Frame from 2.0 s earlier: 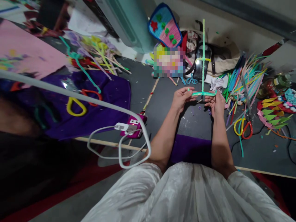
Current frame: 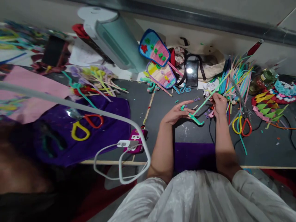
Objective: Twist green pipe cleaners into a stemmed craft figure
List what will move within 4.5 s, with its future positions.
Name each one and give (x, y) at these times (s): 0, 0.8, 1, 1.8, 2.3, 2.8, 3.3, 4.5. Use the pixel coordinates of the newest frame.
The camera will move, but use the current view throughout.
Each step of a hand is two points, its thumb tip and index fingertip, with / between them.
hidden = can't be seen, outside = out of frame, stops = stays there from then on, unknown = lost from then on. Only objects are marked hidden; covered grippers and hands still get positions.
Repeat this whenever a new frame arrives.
green pipe cleaner figure with yellow crosspiece: (210, 96) (196, 111) (196, 110) (194, 109) (187, 99) (197, 89) (193, 87) (192, 85)
left hand: (190, 113)/(193, 102) (193, 107)/(197, 106) (196, 108)/(196, 104) (195, 108)/(193, 102) (183, 95)/(186, 95) (190, 103)/(190, 92) (189, 103)/(185, 90) (191, 109)/(189, 90)
right hand: (213, 93)/(212, 96) (197, 102)/(198, 105) (197, 102)/(197, 105) (197, 102)/(198, 105) (199, 103)/(200, 104) (209, 96)/(207, 96) (216, 101)/(217, 99) (209, 98)/(208, 99)

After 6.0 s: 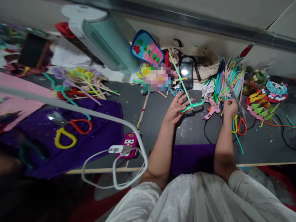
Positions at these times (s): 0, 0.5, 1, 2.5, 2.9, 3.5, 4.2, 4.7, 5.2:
green pipe cleaner figure with yellow crosspiece: (184, 86) (187, 86) (187, 86) (179, 85) (175, 87) (184, 88) (192, 89) (183, 86) (184, 85)
teal green pipe cleaner: hidden hidden hidden (177, 103) (181, 104) (183, 108) (185, 110) (217, 95) (216, 98)
left hand: (187, 108)/(184, 92) (188, 109)/(187, 93) (188, 108)/(187, 93) (180, 100)/(183, 97) (177, 98)/(179, 101) (181, 101)/(183, 103) (184, 101)/(191, 97) (185, 107)/(183, 91) (186, 109)/(184, 92)
right hand: (228, 102)/(227, 101) (227, 100)/(225, 101) (223, 101)/(224, 105) (183, 127)/(188, 126) (192, 121)/(195, 121) (194, 105)/(192, 105) (186, 111)/(181, 108) (224, 94)/(221, 98) (221, 93)/(219, 99)

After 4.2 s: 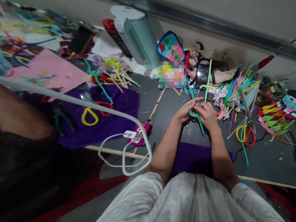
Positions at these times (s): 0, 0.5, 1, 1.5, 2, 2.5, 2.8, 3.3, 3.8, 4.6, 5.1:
green pipe cleaner figure with yellow crosspiece: (207, 91) (198, 87) (200, 86) (202, 88) (201, 92) (203, 93) (207, 90) (207, 85) (203, 82) (200, 80) (199, 79)
teal green pipe cleaner: (196, 110) (230, 101) (228, 103) (223, 102) (220, 103) (210, 105) (212, 101) (210, 102) (204, 102) (201, 103) (201, 102)
left hand: (197, 101)/(203, 99) (197, 107)/(197, 92) (198, 109)/(198, 93) (199, 109)/(200, 94) (201, 111)/(202, 100) (200, 106)/(200, 104) (195, 111)/(204, 100) (204, 108)/(203, 94) (201, 105)/(199, 96) (200, 105)/(198, 95) (199, 104)/(197, 95)
right hand: (197, 111)/(192, 107) (237, 101)/(233, 104) (235, 99)/(231, 105) (229, 99)/(228, 104) (225, 100)/(225, 104) (213, 103)/(215, 103) (216, 101)/(218, 102) (211, 103)/(211, 103) stops

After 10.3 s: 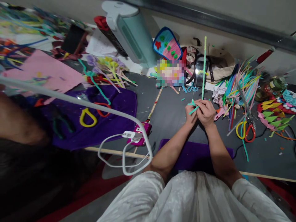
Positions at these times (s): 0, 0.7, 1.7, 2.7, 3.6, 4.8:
green pipe cleaner figure with yellow crosspiece: (203, 79) (190, 73) (187, 74) (188, 77) (187, 76) (191, 79)
teal green pipe cleaner: (197, 107) (196, 103) (192, 102) (199, 102) (200, 101) (202, 102)
right hand: (199, 106)/(194, 103) (196, 109)/(194, 106) (197, 110)/(198, 96) (206, 100)/(204, 103) (204, 99)/(205, 102) (204, 99)/(204, 102)

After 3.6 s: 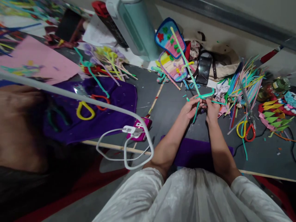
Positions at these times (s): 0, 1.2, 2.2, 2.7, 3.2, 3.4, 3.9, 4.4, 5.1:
green pipe cleaner figure with yellow crosspiece: (191, 72) (194, 75) (195, 74) (195, 74) (195, 73) (197, 69) (211, 66) (202, 66) (200, 67)

